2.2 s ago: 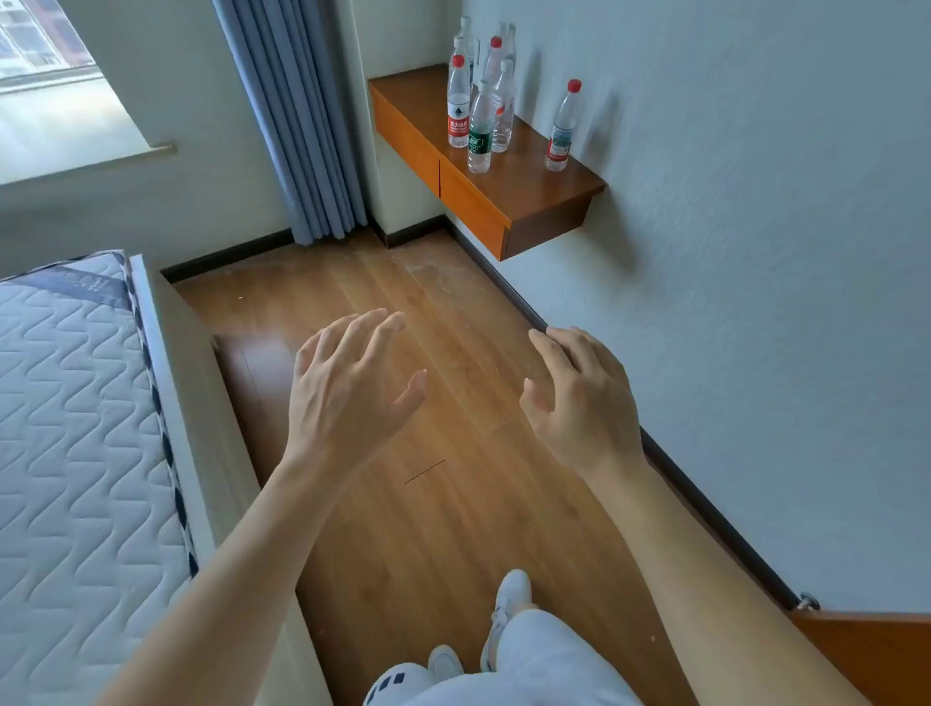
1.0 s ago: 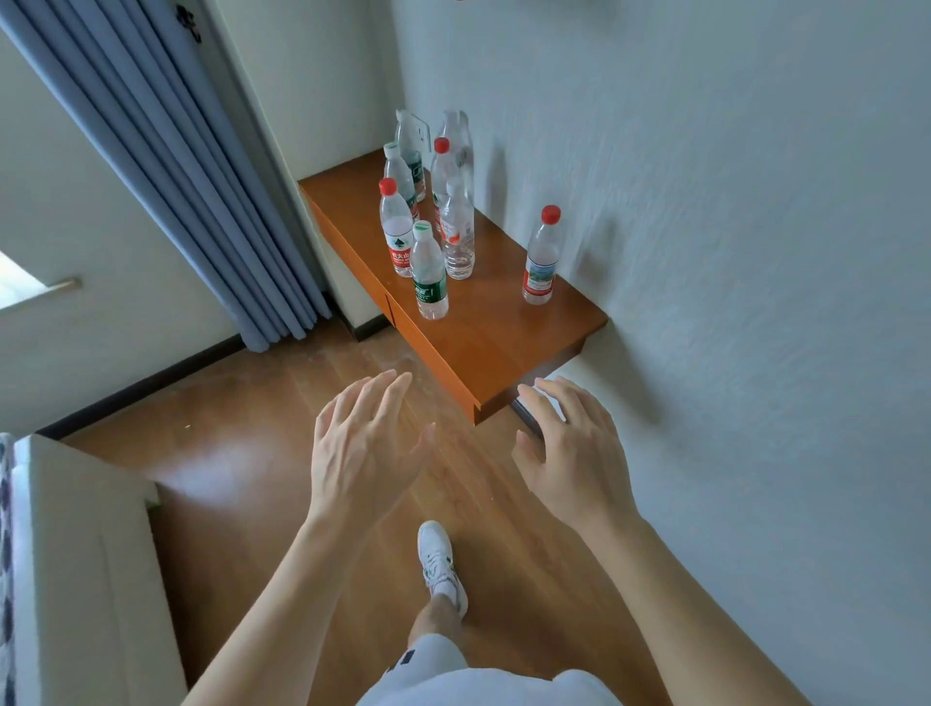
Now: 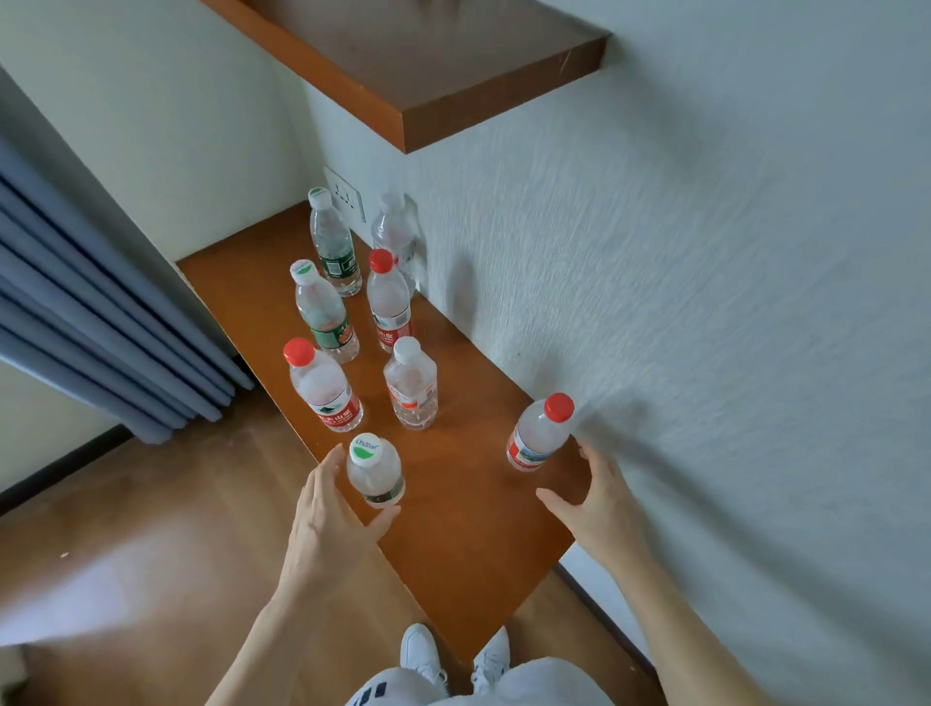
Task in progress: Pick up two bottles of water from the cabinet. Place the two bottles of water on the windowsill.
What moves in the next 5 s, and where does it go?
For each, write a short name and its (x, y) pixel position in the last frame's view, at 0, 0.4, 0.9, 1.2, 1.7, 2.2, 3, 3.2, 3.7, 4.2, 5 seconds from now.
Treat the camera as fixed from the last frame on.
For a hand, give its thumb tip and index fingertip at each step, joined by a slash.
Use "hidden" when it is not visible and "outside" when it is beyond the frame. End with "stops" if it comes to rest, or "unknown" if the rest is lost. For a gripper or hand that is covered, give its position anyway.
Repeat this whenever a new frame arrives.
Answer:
clear water bottle with white cap and green label: (375, 470) (371, 458) (376, 426) (363, 408) (177, 572) outside outside outside outside outside outside
clear water bottle with red cap and red-blue label: (538, 432) (538, 424) (539, 405) (521, 379) (364, 470) (113, 602) outside outside outside outside outside
left hand: (399, 509)/(342, 449) (411, 474)/(368, 430) (423, 415)/(371, 375) (414, 397)/(357, 348) (227, 545)/(160, 532) outside outside outside outside outside outside
right hand: (535, 495)/(572, 440) (499, 446)/(542, 401) (496, 404)/(546, 364) (474, 396)/(522, 338) (317, 519)/(338, 434) (55, 690)/(61, 578) outside outside outside outside outside

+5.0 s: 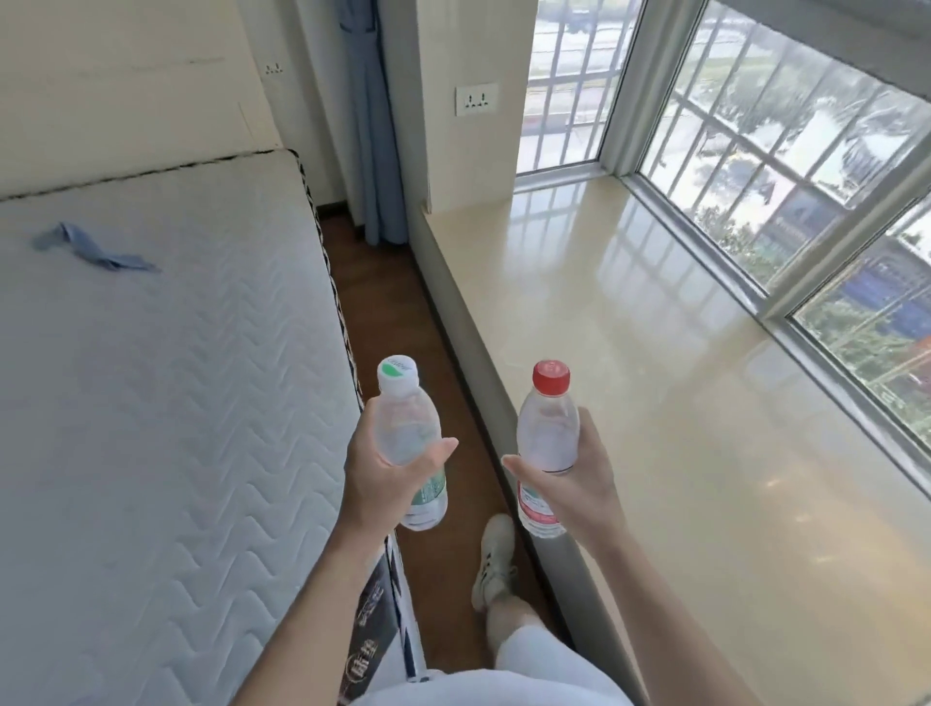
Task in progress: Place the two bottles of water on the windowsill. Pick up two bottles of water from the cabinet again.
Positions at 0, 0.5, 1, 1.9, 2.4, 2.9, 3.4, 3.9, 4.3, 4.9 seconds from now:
clear water bottle with white cap and green label: (410, 443) (386, 178) (369, 112) (444, 15) (522, 54) (542, 134) (553, 173) (545, 190) (557, 195) (555, 183)
clear water bottle with red cap and red-blue label: (547, 447) (481, 211) (444, 141) (483, 44) (562, 85) (568, 152) (571, 182) (572, 205) (580, 215) (579, 206)
left hand: (453, 445)/(415, 404) (413, 234)/(379, 216) (395, 171)/(363, 161) (466, 76)/(462, 57) (528, 121)/(533, 98) (544, 179)/(548, 169) (553, 207)/(558, 199) (537, 227)/(542, 219) (545, 232)/(549, 222) (522, 221)/(532, 202)
right hand: (506, 461)/(542, 427) (460, 249)/(480, 223) (431, 183)/(446, 162) (476, 98)/(503, 94) (544, 146)/(568, 148) (554, 200)/(576, 204) (560, 216)/(582, 222) (554, 240)/(569, 251) (559, 250)/(576, 256) (555, 265)/(583, 266)

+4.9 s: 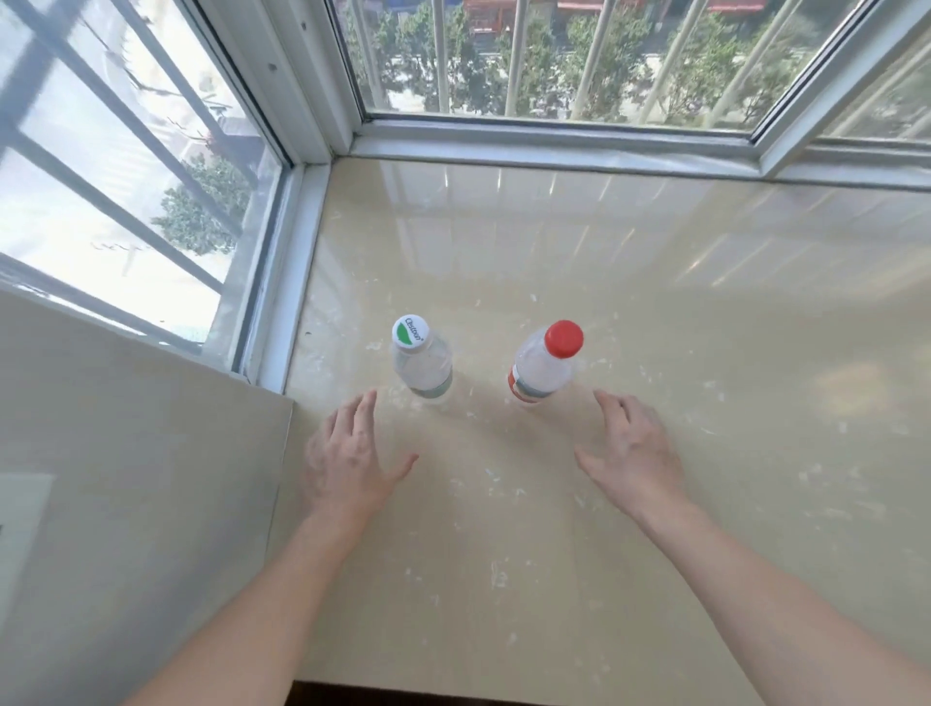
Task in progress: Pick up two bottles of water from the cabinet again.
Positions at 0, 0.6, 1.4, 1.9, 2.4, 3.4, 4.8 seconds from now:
left hand: (414, 456)/(366, 397) (515, 534)/(434, 374) unknown
right hand: (579, 455)/(601, 397) (871, 396)/(893, 264) unknown

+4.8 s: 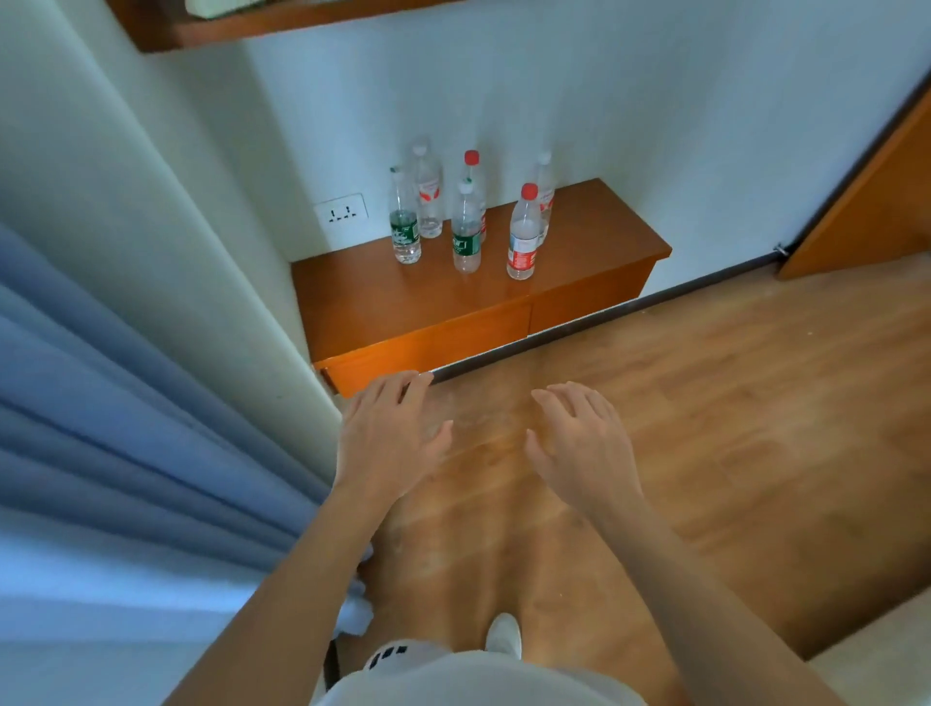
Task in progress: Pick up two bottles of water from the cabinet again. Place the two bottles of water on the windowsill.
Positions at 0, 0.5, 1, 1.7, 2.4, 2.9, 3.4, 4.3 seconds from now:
clear water bottle with white cap and green label: (467, 227) (467, 227) (467, 227) (467, 227) (462, 199) (450, 144) (372, 156) (384, 369)
clear water bottle with red cap and red label: (524, 233) (524, 233) (524, 233) (524, 233) (523, 209) (513, 140) (436, 154) (353, 299)
left hand: (452, 419)/(427, 378) (475, 301)/(455, 279) (455, 246)/(437, 230) (476, 238)/(441, 212) (484, 209)/(460, 189) (476, 152)/(446, 125) (402, 152)/(362, 139) (385, 336)/(368, 352)
right hand: (530, 438)/(538, 406) (544, 331)/(549, 308) (532, 250)/(536, 232) (506, 252)/(528, 225) (500, 214)/(521, 198) (488, 150)/(509, 120) (413, 169)/(424, 136) (379, 329)/(330, 306)

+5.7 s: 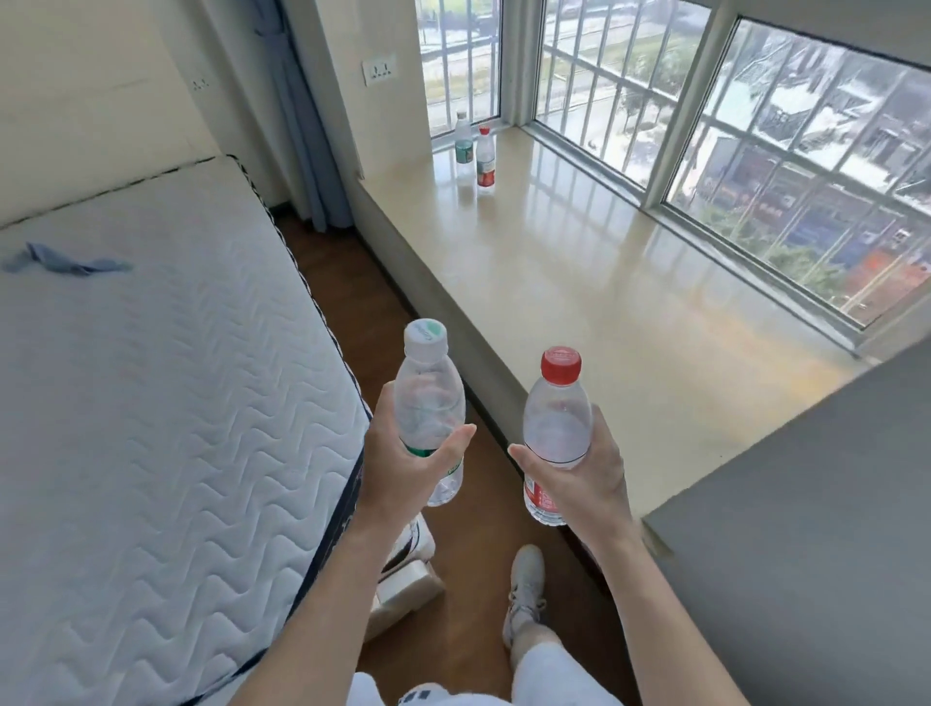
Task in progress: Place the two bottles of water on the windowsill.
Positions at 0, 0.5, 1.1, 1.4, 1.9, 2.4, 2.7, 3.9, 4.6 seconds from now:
clear water bottle with white cap and green label: (431, 412) (430, 223) (367, 144) (295, 94) (266, 65) (295, 0) outside (423, 91) (433, 125)
clear water bottle with red cap and red label: (556, 435) (505, 257) (434, 188) (377, 138) (346, 111) (362, 64) (388, 53) (453, 153) (460, 175)
left hand: (474, 427)/(429, 377) (456, 261)/(418, 232) (397, 192)/(365, 166) (332, 140)/(304, 122) (304, 112)/(279, 101) (326, 59)/(307, 36) (350, 41)/(339, 31) (426, 137)/(430, 131) (437, 166)/(445, 161)
right hand: (512, 450)/(549, 410) (477, 282)/(500, 254) (413, 208)/(430, 184) (360, 158)/(375, 137) (330, 127)/(346, 115) (347, 75)/(364, 70) (373, 64)/(391, 59) (437, 157)/(456, 154) (445, 176)/(462, 178)

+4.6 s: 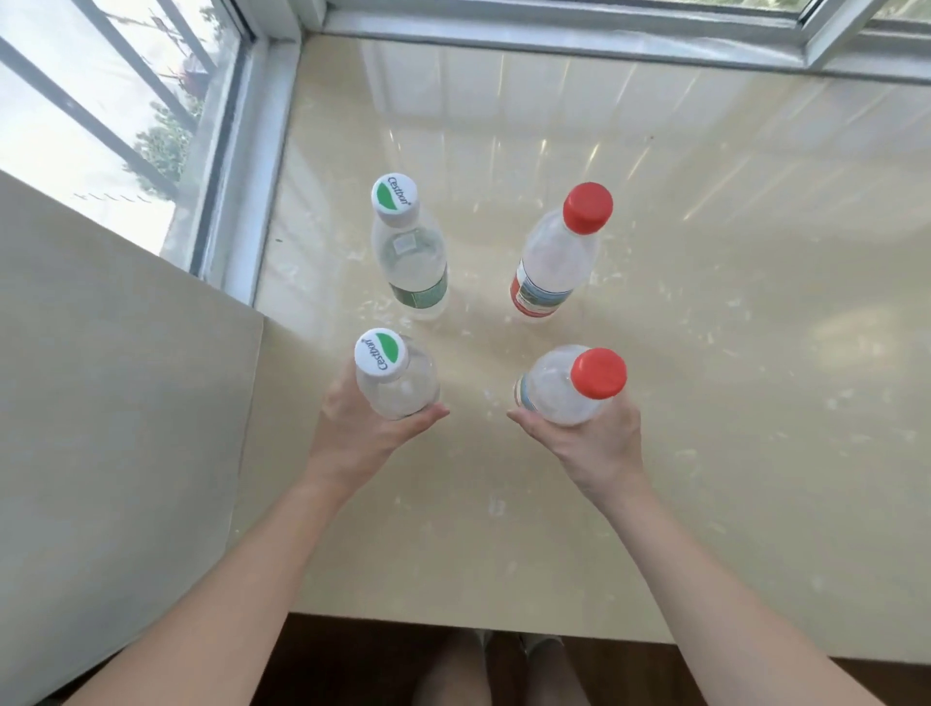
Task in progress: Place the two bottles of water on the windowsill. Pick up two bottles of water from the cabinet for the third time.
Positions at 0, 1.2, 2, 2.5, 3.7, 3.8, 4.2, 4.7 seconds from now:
clear water bottle with white cap and green label: (394, 374) (405, 485) (405, 485) (405, 485) hidden hidden hidden hidden
clear water bottle with red cap and red label: (569, 384) (548, 399) (548, 399) hidden hidden hidden hidden hidden
left hand: (455, 416)/(408, 353) (365, 479)/(315, 355) unknown
right hand: (508, 415)/(554, 374) (644, 480)/(648, 388) unknown

